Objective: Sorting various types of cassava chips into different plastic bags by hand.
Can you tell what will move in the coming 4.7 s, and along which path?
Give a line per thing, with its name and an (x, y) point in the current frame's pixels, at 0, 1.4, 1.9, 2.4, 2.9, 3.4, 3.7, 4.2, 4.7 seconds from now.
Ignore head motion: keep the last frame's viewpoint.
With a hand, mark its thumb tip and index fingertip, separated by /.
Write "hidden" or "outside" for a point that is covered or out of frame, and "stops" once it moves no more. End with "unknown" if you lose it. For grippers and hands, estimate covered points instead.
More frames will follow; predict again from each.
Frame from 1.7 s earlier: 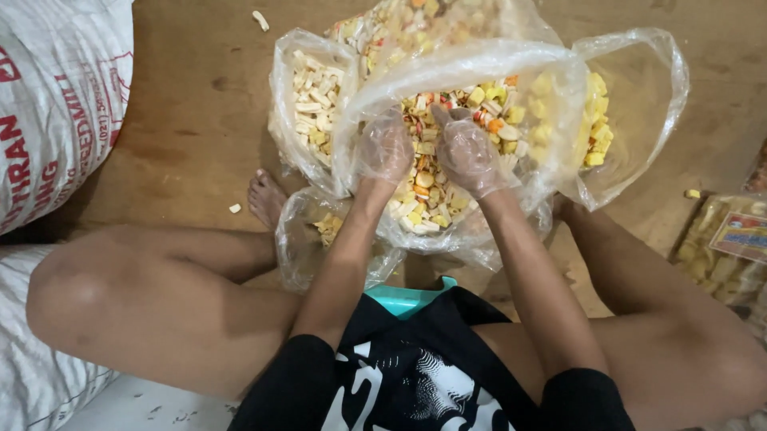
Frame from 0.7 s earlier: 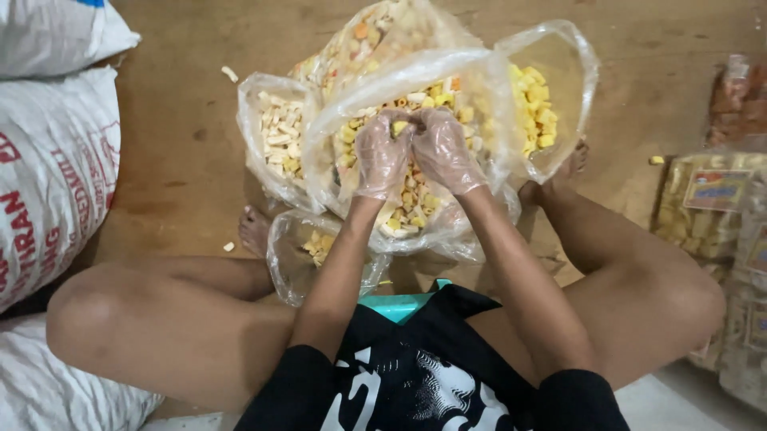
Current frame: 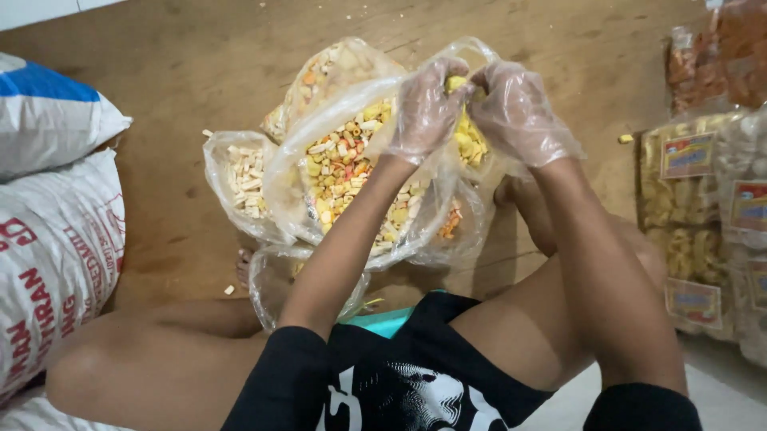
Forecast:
handful of yellow cassava chips: hidden hidden hidden (363, 143) (373, 137) (463, 118) hidden hidden hidden
left hand: (466, 85)/(465, 72) (353, 161)/(354, 160) (348, 142)/(354, 128) (356, 157)/(359, 144) (377, 150)/(373, 136) (451, 129)/(462, 106) (458, 107)/(483, 78) (397, 150)/(403, 139) (361, 166)/(370, 153)
right hand: (476, 94)/(469, 92) (386, 163)/(388, 159) (386, 157)/(389, 161) (378, 159)/(370, 148) (378, 146)/(375, 134) (488, 188)/(482, 186) (486, 151)/(481, 154) (452, 149)/(452, 156) (394, 168)/(391, 172)

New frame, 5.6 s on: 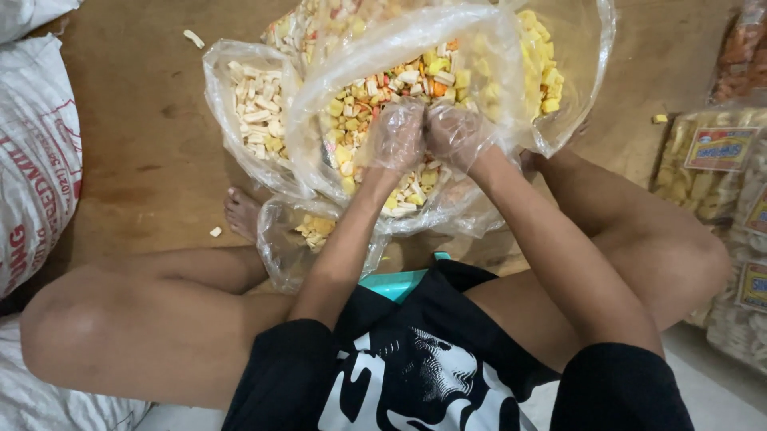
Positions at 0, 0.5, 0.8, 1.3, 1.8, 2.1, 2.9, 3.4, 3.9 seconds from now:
handful of yellow cassava chips: hidden hidden hidden (457, 92) (583, 41) hidden hidden hidden hidden
left hand: (419, 105)/(427, 130) (433, 111)/(430, 127) (424, 112)/(433, 121) (463, 100)/(459, 92) (550, 44)/(584, 0) (552, 42)/(583, 9) (426, 110)/(431, 108) (438, 104)/(430, 101) (441, 109)/(440, 92)
right hand: (425, 121)/(428, 124) (426, 133)/(427, 131) (425, 126)/(427, 126) (487, 106)/(467, 101) (567, 94)/(561, 74) (572, 90)/(563, 74) (430, 122)/(429, 119) (436, 132)/(434, 132) (436, 120)/(434, 123)

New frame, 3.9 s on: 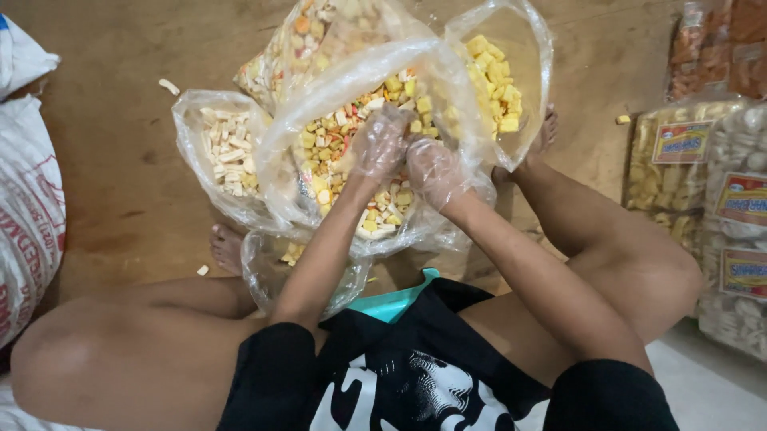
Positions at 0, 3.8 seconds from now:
left hand: (416, 137)/(413, 122) (391, 146)/(387, 119)
right hand: (410, 148)/(409, 151) (404, 135)/(406, 130)

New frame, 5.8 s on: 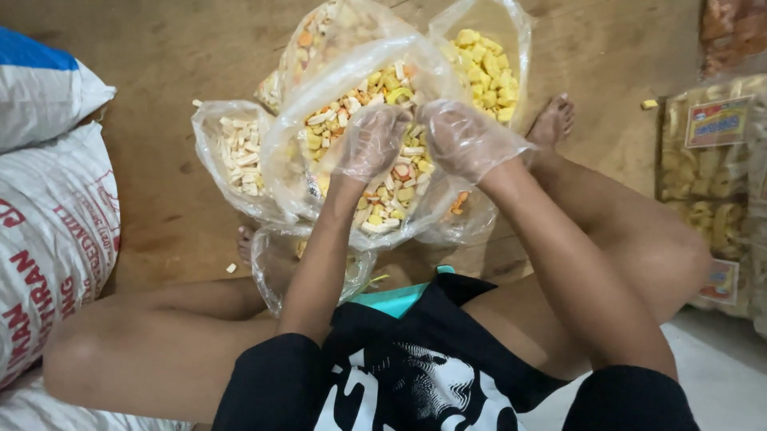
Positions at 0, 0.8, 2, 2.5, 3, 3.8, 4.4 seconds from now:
handful of yellow cassava chips: hidden hidden (360, 127) (361, 125) (482, 48) hidden hidden
left hand: (404, 126)/(408, 122) (383, 139)/(389, 143) (358, 134)/(358, 120) (369, 131)/(368, 112) (494, 37)/(486, 31) (375, 143)/(380, 142) (369, 153)/(374, 143)
right hand: (457, 100)/(472, 111) (394, 163)/(402, 152) (375, 145)/(373, 125) (378, 125)/(379, 118) (467, 99)/(480, 103) (409, 135)/(411, 145) (383, 150)/(392, 138)

